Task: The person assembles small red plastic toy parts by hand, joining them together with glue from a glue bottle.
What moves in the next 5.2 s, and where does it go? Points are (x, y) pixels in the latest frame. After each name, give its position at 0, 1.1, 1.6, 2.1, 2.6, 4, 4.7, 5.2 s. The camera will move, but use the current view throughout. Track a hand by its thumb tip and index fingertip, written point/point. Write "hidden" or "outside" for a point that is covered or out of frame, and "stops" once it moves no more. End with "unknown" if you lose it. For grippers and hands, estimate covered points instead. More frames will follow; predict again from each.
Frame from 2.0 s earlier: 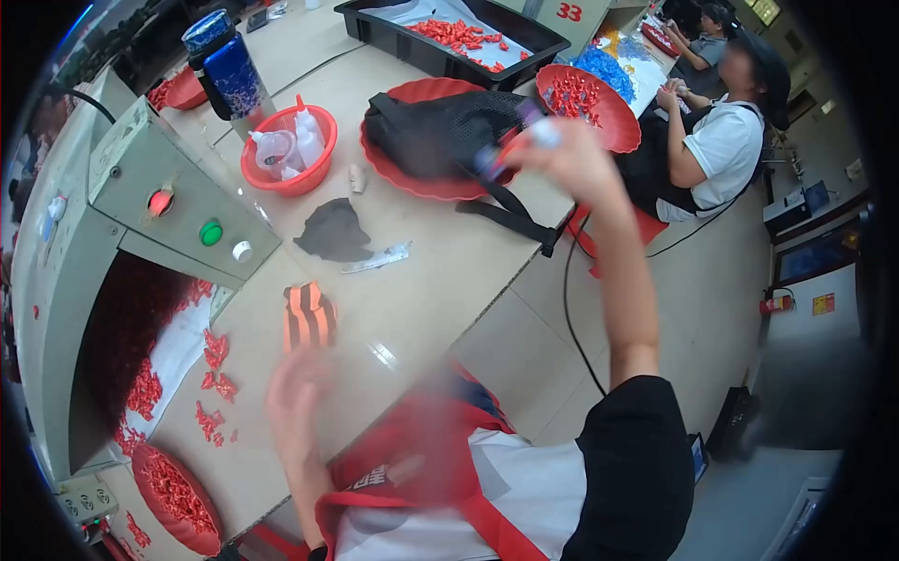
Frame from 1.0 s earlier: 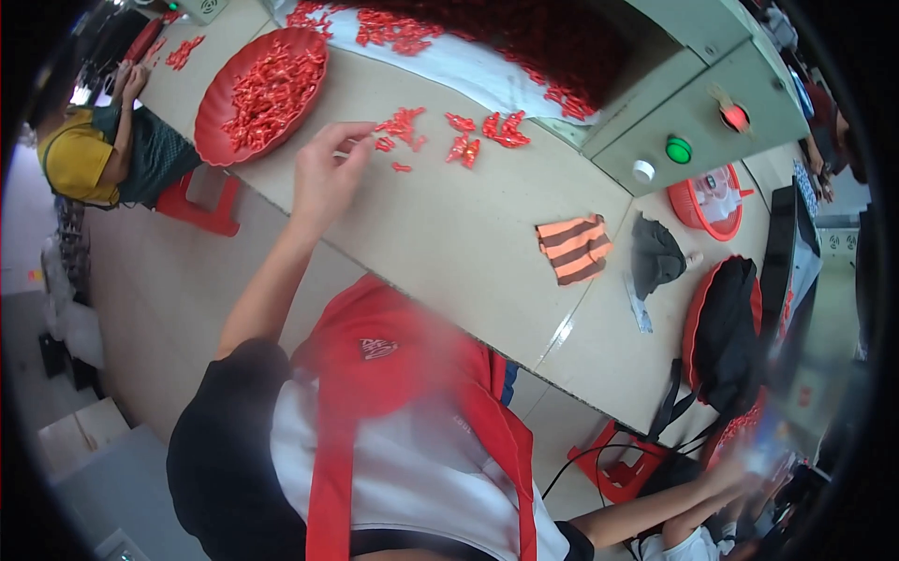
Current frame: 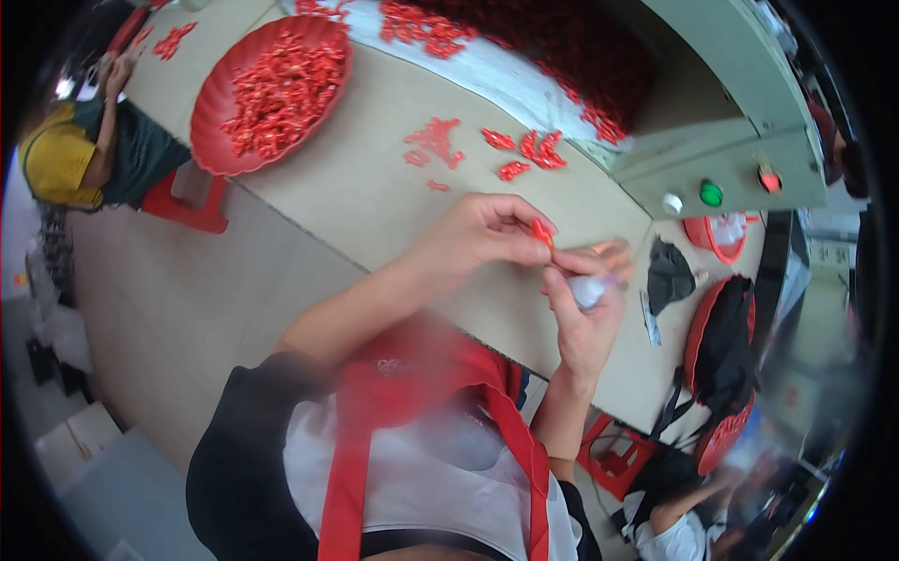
glue bottle with purple nozzle: (587, 292) (604, 356) (603, 352) (601, 354) (599, 355) (583, 82) (617, 267) (601, 291)
red plastic toy body: (541, 234) (557, 249) (558, 251) (557, 254) (553, 254) (479, 186) (539, 229) (547, 236)
left hand: (536, 247)/(548, 233) (543, 240)/(566, 222) (546, 246)/(570, 228) (545, 247)/(571, 231) (538, 242)/(561, 228) (462, 181)/(484, 165) (527, 226)/(542, 204) (532, 245)/(551, 216)
right hand: (550, 273)/(562, 255) (586, 352)/(620, 324) (581, 347)/(619, 322) unknown

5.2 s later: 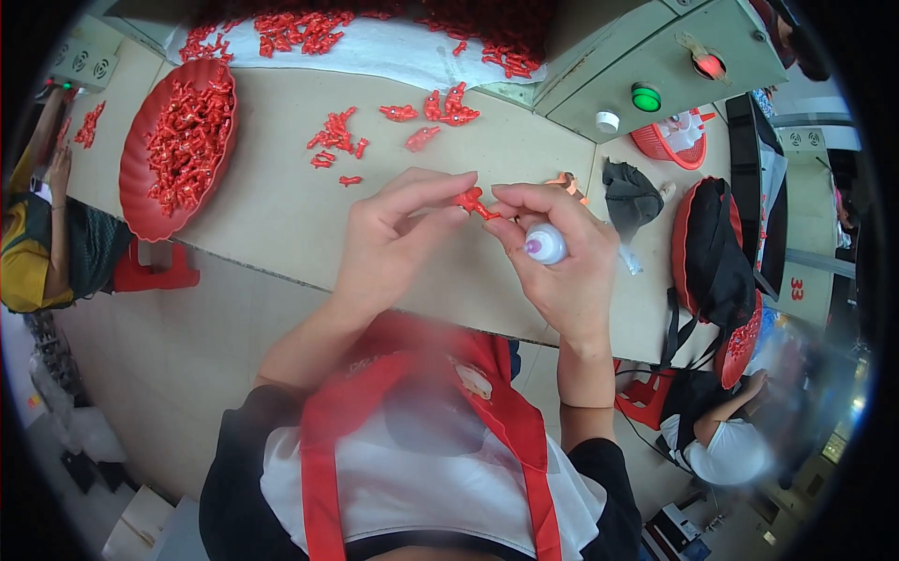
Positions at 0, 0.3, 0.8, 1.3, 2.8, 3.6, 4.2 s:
glue bottle with purple nozzle: (545, 243) (503, 286) (513, 310) (529, 307) (546, 222) (536, 260) (551, 234)
red plastic toy body: (469, 199) (458, 198) (463, 213) (474, 227) (462, 233) (467, 209) (493, 249)
small red plastic toy arm: (487, 213) (466, 216) (476, 228) (485, 239) (482, 226) (485, 198) hidden
orange and brown striped cloth: (565, 187) (565, 187) (565, 187) (565, 187) (565, 187) (499, 196) (504, 204)
left hand: (457, 213)/(469, 176) (450, 211)/(463, 178) (454, 224)/(468, 200) (460, 235)/(476, 216) (433, 228)/(479, 219) (459, 234)/(468, 198) (483, 255)/(495, 234)
right hand: (496, 225)/(507, 194) (477, 231)/(488, 218) (495, 256)/(487, 239) (500, 261)/(499, 244) (495, 228)/(501, 201) (489, 241)/(491, 225) (522, 233)/(513, 218)

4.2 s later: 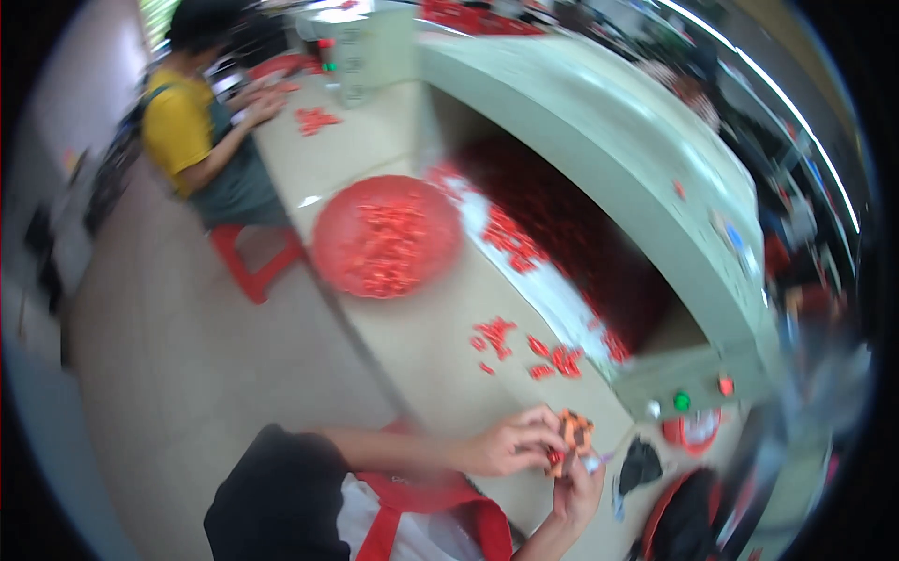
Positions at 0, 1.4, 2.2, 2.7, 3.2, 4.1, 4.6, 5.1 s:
glue bottle with purple nozzle: (589, 464) (598, 486) (601, 466) (596, 454) (588, 461) (559, 540) (563, 514) (558, 490)
red plastic toy body: (553, 457) (557, 449) (548, 436) (544, 429) (545, 441) (527, 519) (526, 507) (526, 479)
small red plastic toy arm: hidden hidden (566, 438) (556, 432) (560, 439) (540, 516) (540, 500) (538, 474)
orange and brown striped cloth: (573, 435) (600, 455) (602, 445) stops
left hand: (544, 458)/(561, 448) (546, 452)/(564, 442) (537, 428)/(558, 429) (535, 428)/(558, 424) (537, 438)/(559, 438) (517, 518)/(542, 516) (520, 506)/(538, 504) (516, 479)/(539, 474)
right hand: (573, 456)/(571, 446) (586, 469)/(594, 463) (575, 446)/(579, 438) (567, 441)/(569, 435) (574, 440)/(578, 434) (550, 521)/(551, 511) (551, 497)/(549, 491) (549, 475)/(550, 470)

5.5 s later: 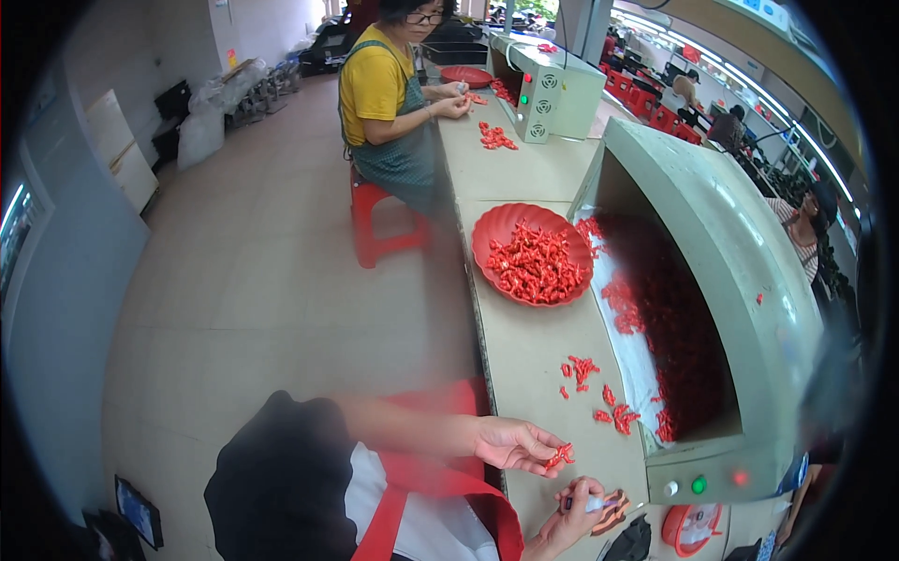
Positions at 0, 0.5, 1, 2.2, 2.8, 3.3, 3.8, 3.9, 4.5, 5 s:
glue bottle with purple nozzle: (586, 503) (574, 495) hidden (587, 516) (580, 516) (564, 513) (586, 535) (592, 536) (586, 545) (591, 507)
red plastic toy body: (559, 457) (568, 444) (577, 438) hidden (593, 463) (560, 459) (566, 488) (573, 492) (584, 494) (584, 443)
small red plastic toy arm: (569, 460) (578, 446) (588, 443) hidden hidden hidden hidden hidden (586, 505) (587, 497)
orange and brown striped cloth: (610, 513) (610, 513) (610, 513) (591, 487) (599, 526) (599, 526) (599, 526) (599, 526) (599, 526) (615, 472)
left hand: (553, 453)/(569, 457) (562, 442)/(579, 444) (569, 436)/(588, 436) (583, 445)/(588, 463) (589, 456)/(601, 463) (568, 455)/(575, 459) (578, 472)/(582, 482) (579, 481)/(584, 494) (586, 478)/(591, 501) (587, 431)/(589, 451)
right hand: (584, 483)/(583, 482) (572, 476)/(570, 478) (613, 526)/(613, 528) (593, 504)/(597, 506) (580, 504)/(591, 507) (561, 497)/(567, 496) (586, 502)/(587, 499) (589, 509)/(590, 506) (588, 519)/(594, 516) (589, 499)/(599, 498)

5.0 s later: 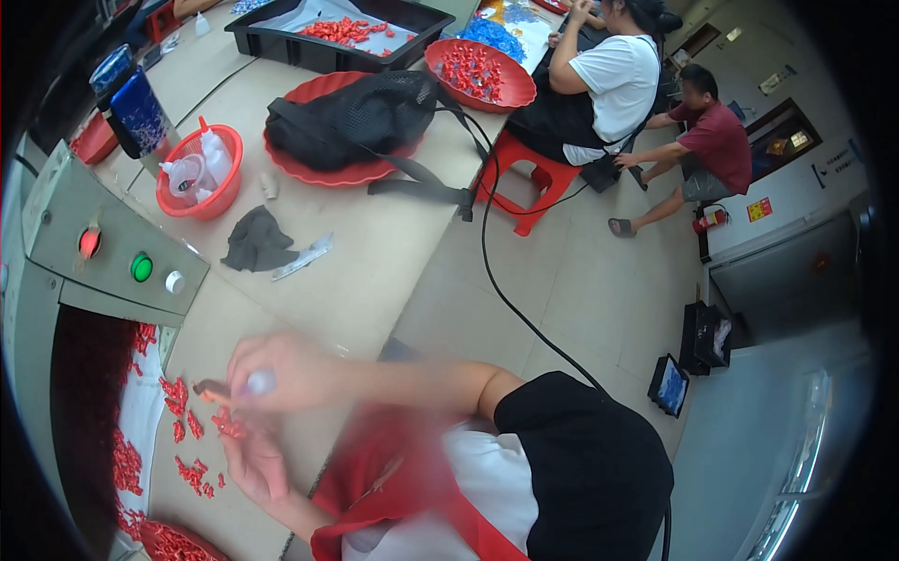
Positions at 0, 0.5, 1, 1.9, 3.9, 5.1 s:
glue bottle with purple nozzle: (260, 381) (243, 431) (259, 382) (256, 390) (274, 438) (275, 438)
red plastic toy body: (228, 425) (238, 428) (249, 431) (247, 449) (225, 446) (228, 442)
small red plastic toy arm: (257, 394) (250, 405) (243, 416) hidden hidden hidden
orange and brown striped cloth: (214, 393) (214, 408) (256, 309) stops
left hand: (219, 436)/(228, 410) (233, 440)/(225, 413) (240, 445)/(236, 419) (234, 454)/(236, 425) (243, 451)/(212, 437) (246, 447)/(215, 434)
right hand: (256, 396)/(246, 384) (248, 430)/(237, 416) (249, 412)/(242, 407) (256, 432)/(247, 427) (274, 449)/(247, 430) (273, 449)/(246, 433)

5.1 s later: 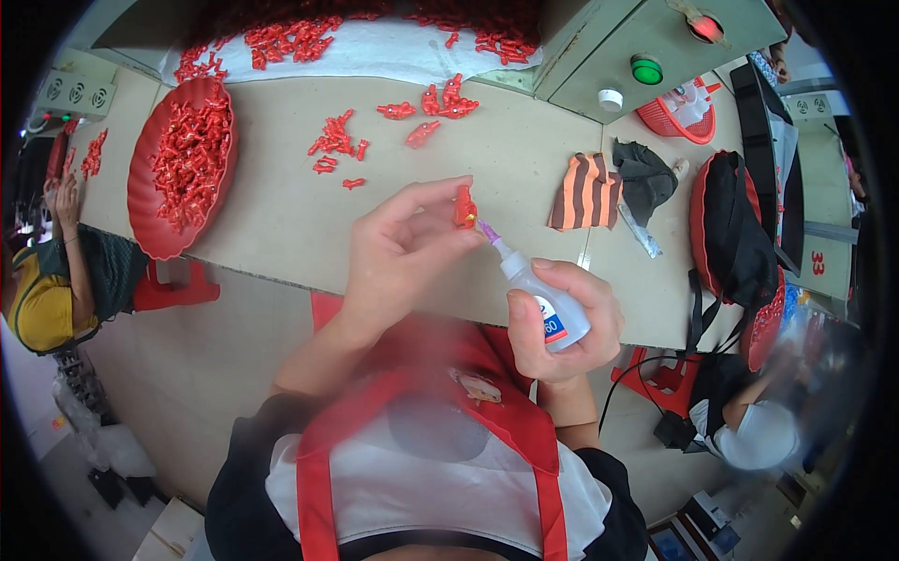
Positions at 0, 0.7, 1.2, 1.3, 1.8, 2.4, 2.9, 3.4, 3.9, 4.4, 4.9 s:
glue bottle with purple nozzle: (548, 304) (548, 305) (529, 286) (518, 275) (472, 278) (469, 283) (458, 283) (600, 224) (514, 226) (388, 142) (466, 179)
red plastic toy body: (464, 208) (463, 207) (439, 203) (416, 201) (384, 200) (385, 201) (386, 201) (414, 207) (420, 231) (309, 224) (380, 197)
small red plastic toy arm: hidden hidden hidden hidden hidden hidden hidden hidden (431, 230) (316, 215) hidden
orange and brown striped cloth: (586, 192) (586, 192) (586, 192) (586, 192) (586, 192) (586, 192) (586, 192) (591, 186) (453, 206) (502, 149) (502, 149)
left hand: (471, 238)/(465, 184) (469, 236)/(466, 184) (447, 229)/(441, 180) (425, 228)/(420, 181) (393, 227)/(386, 179) unknown
right hand: (510, 292)/(546, 267) (510, 290)/(543, 268) (497, 280)/(519, 248) (485, 270)/(508, 239) (440, 270)/(458, 235) (434, 274)/(454, 243) (427, 270)/(446, 237) (592, 214)/(599, 205) (490, 203)/(488, 200) (394, 146)/(388, 139) (429, 184)/(418, 176)

